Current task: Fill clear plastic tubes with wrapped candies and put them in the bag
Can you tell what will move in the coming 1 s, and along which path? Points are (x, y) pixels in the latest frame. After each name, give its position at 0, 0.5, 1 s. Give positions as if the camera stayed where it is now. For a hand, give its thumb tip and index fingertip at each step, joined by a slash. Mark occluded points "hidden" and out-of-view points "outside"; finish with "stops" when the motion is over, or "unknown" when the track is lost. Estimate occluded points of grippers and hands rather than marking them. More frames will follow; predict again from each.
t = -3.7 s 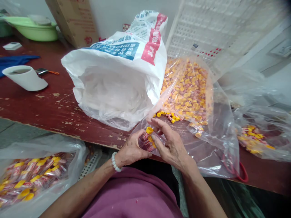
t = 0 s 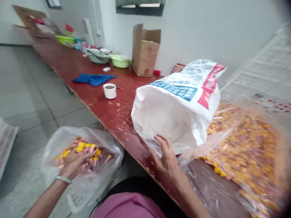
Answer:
white printed woven sack: (177, 106) (172, 110) (173, 110)
right hand: (153, 150)/(154, 136) (162, 124)/(167, 121) (205, 83)/(203, 85)

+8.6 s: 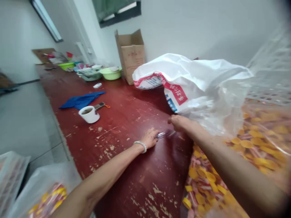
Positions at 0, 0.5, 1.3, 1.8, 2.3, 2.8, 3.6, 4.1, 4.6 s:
clear plastic tube: (161, 134) (115, 168) outside outside outside outside outside outside outside
clear plastic tube: (171, 133) (119, 171) hidden hidden hidden hidden hidden hidden hidden
left hand: (156, 139)/(160, 134) (120, 178)/(123, 167) outside outside outside outside outside outside outside
right hand: (176, 123)/(170, 122) (131, 160)/(132, 146) outside outside unknown

